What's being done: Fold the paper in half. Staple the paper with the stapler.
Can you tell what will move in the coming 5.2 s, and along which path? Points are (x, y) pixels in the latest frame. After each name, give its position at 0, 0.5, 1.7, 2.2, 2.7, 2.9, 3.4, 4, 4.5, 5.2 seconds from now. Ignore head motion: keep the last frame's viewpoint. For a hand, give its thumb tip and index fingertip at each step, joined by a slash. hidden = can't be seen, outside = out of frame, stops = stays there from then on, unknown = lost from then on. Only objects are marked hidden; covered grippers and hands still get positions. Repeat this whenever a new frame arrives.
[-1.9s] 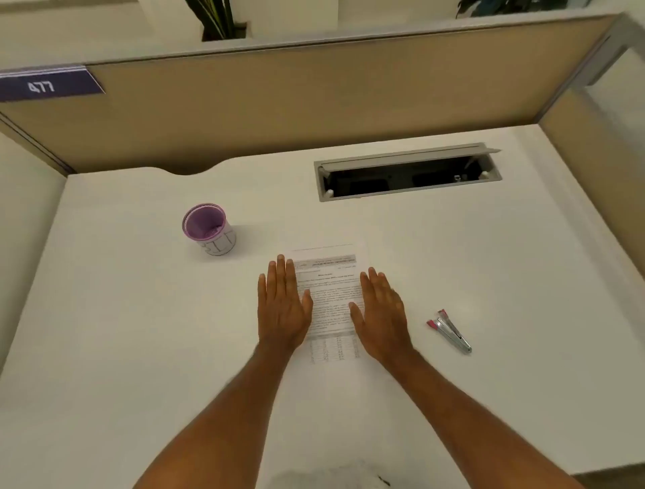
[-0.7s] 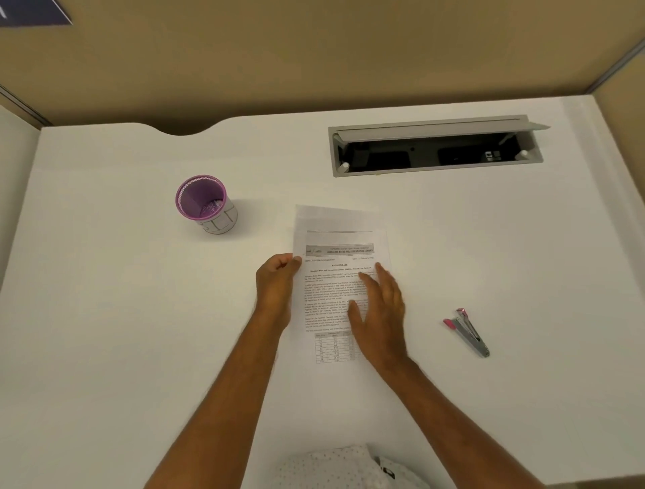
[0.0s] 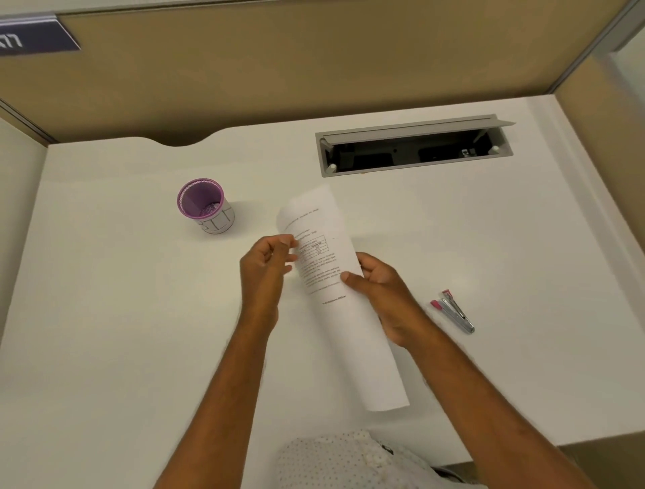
printed white paper sheets: (341, 300) (345, 306) (377, 323) (394, 330) (404, 309) stops
small silver and pink stapler: (455, 312) (455, 312) (440, 278) (388, 295) (377, 304) (373, 304) (370, 303) (370, 301) (362, 316) (369, 300)
left hand: (283, 239)/(291, 237) (336, 272)/(331, 251) (334, 278)/(332, 280) (341, 288)/(341, 295) (349, 287)/(348, 296) (352, 289)/(349, 297) (351, 290)/(346, 298) (351, 290)/(346, 298) (350, 288)/(343, 297) (349, 286)/(347, 294)
right hand: (346, 276)/(339, 259) (367, 274)/(364, 258) (440, 292)/(447, 271) (391, 277)/(379, 278) (365, 305)/(367, 294) (363, 305)/(367, 295) (360, 303)/(364, 296) (358, 304)/(360, 293) (348, 318)/(349, 306) (358, 302)/(358, 289)

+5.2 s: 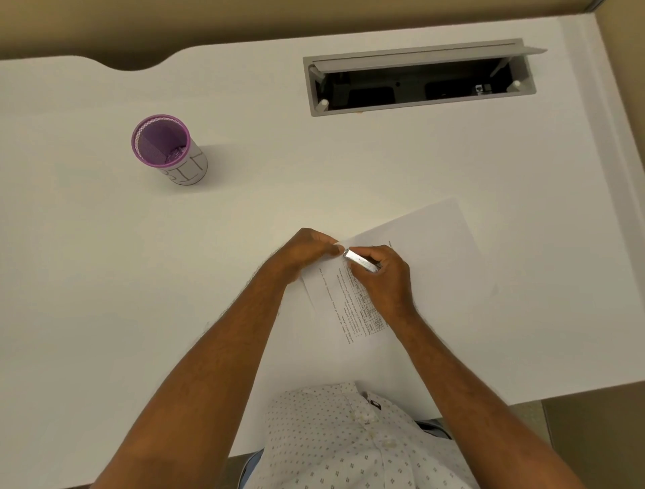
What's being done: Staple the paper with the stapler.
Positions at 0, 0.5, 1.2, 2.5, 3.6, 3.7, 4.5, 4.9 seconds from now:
printed white paper sheets: (401, 274) (400, 275) (400, 276) (401, 271) (403, 206) (391, 269) (380, 296) (381, 296)
small silver and pink stapler: (363, 262) (363, 263) (366, 257) (404, 231) (405, 262) (392, 263) (349, 273) (346, 274)
left hand: (342, 247)/(339, 255) (341, 249)/(336, 257) (343, 248)/(339, 256) (363, 226)/(372, 225) (349, 222)/(359, 219) (330, 231)/(339, 230) (325, 255)/(329, 260) (325, 254)/(328, 259)
right hand: (351, 265)/(351, 250) (351, 264)/(353, 251) (353, 251)/(353, 245) (401, 235)/(406, 233) (388, 273)/(410, 251) (385, 271)/(397, 256) (344, 277)/(346, 269) (339, 277)/(343, 270)

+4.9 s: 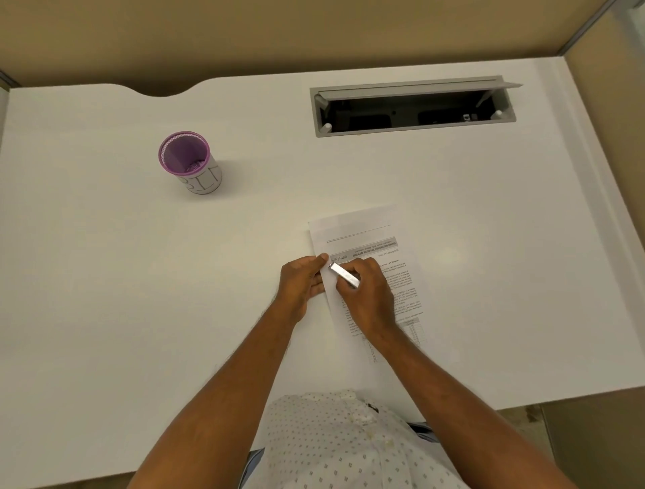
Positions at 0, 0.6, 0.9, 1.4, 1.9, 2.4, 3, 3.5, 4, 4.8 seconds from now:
printed white paper sheets: (378, 297) (378, 298) (378, 298) (378, 301) (379, 303) (382, 303) (382, 301) (371, 309) (371, 308) (368, 304)
small silver and pink stapler: (346, 275) (347, 274) (345, 272) (343, 271) (343, 269) (342, 269) (343, 265) (361, 269) (364, 274) (418, 260)
left hand: (326, 257)/(329, 263) (326, 256)/(330, 263) (326, 256)/(330, 262) (326, 258)/(331, 264) (325, 258)/(330, 263) (324, 258)/(329, 263) (324, 260)/(329, 265) (324, 257)/(323, 272) (332, 258)/(325, 269) (322, 256)/(308, 262)
right hand: (339, 278)/(343, 272) (338, 275)/(343, 264) (336, 272)/(343, 264) (334, 267)/(339, 262) (337, 262)/(341, 265) (338, 262)/(342, 266) (338, 258)/(341, 265) (352, 267)/(355, 269) (360, 262)/(352, 271) (413, 266)/(427, 253)

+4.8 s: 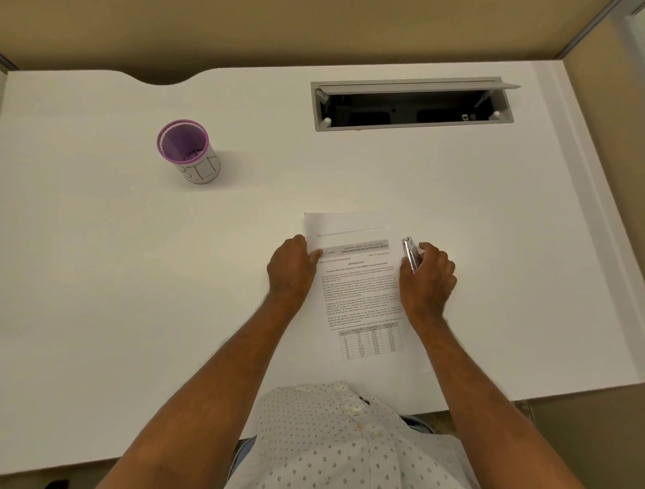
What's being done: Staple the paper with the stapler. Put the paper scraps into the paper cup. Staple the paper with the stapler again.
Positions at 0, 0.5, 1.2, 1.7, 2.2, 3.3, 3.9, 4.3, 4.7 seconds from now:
small silver and pink stapler: (412, 255) (415, 259) (415, 259) (415, 259) (415, 259) (415, 259) (417, 250) (436, 232) (443, 254)
left hand: (318, 248)/(303, 255) (319, 248)/(301, 248) (315, 251)/(302, 233) (272, 231)/(248, 210) (213, 156)/(154, 143) (332, 254)/(317, 227) (348, 282)/(335, 249) stops
right hand: (408, 262)/(422, 249) (331, 255)/(336, 244) (329, 251)/(331, 249) (294, 207)/(296, 209) (188, 127)/(190, 122) (367, 247)/(365, 234) (421, 264)/(422, 239) (415, 259)/(423, 237) (376, 237)/(402, 235)

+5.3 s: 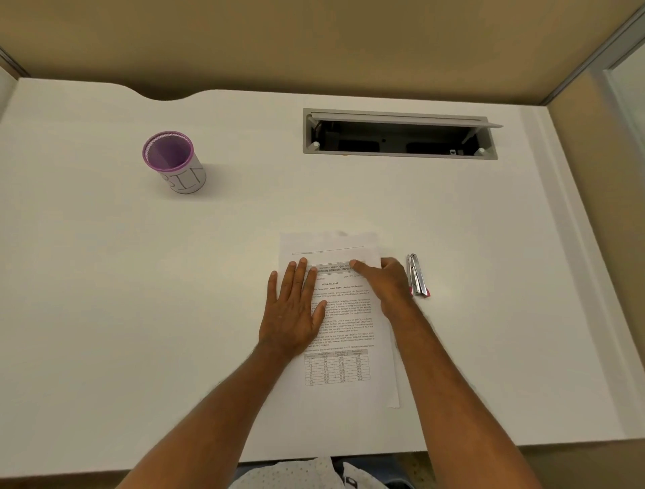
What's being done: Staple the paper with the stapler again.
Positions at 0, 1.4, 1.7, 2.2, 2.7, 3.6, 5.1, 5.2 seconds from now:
printed white paper sheets: (336, 321) (332, 270) (340, 218) (340, 244) (340, 248) (342, 240) (319, 297) (319, 296)
small silver and pink stapler: (416, 276) (416, 276) (416, 276) (416, 276) hidden hidden (368, 222) (358, 214)
left hand: (321, 302)/(310, 268) (291, 222)/(292, 216) (275, 187)/(286, 178) (288, 237)/(295, 221) (287, 233)/(294, 216) (278, 198)/(302, 200) (303, 229)/(309, 248) (306, 229)/(311, 248)
right hand: (349, 263)/(366, 268) (370, 260)/(370, 243) (385, 234)/(394, 216) (380, 256)/(386, 241) (382, 256)/(390, 240) (385, 255)/(394, 239) (347, 220)/(371, 215) (338, 213)/(357, 199)

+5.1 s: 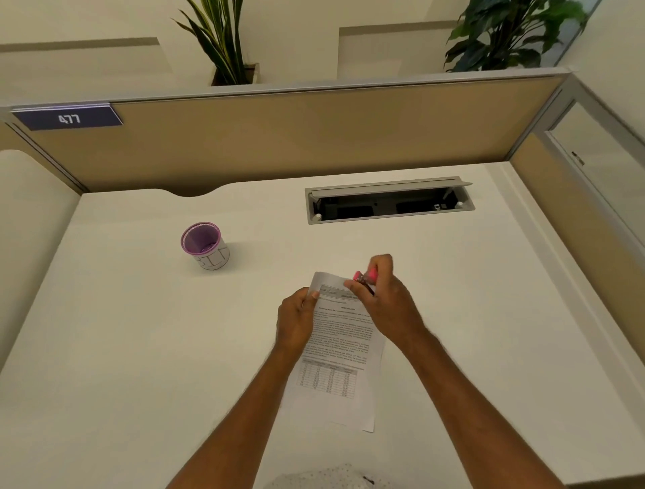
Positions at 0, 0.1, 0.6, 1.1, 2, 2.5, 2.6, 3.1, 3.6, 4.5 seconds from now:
printed white paper sheets: (335, 349) (335, 348) (335, 352) (337, 355) (334, 344) (331, 347) (331, 346) (327, 306) (316, 291) (314, 291)
small silver and pink stapler: (367, 279) (357, 274) (337, 285) (333, 290) (406, 294) (408, 330) (408, 328) (417, 338) stops
left hand: (315, 290)/(321, 305) (317, 290)/(323, 305) (327, 291)/(333, 301) (325, 293)/(332, 302) (307, 309)/(310, 316) (303, 313)/(309, 316) (303, 312)/(309, 314) (290, 286)/(296, 283) (289, 279)/(279, 271) (292, 301)/(285, 277)
right hand: (349, 280)/(368, 273) (341, 275)/(355, 262) (329, 290)/(329, 270) (325, 291)/(328, 284) (391, 292)/(404, 284) (394, 332)/(411, 323) (395, 326)/(412, 318) (368, 328)/(373, 307) (351, 312)/(358, 283) (345, 307)/(357, 291)

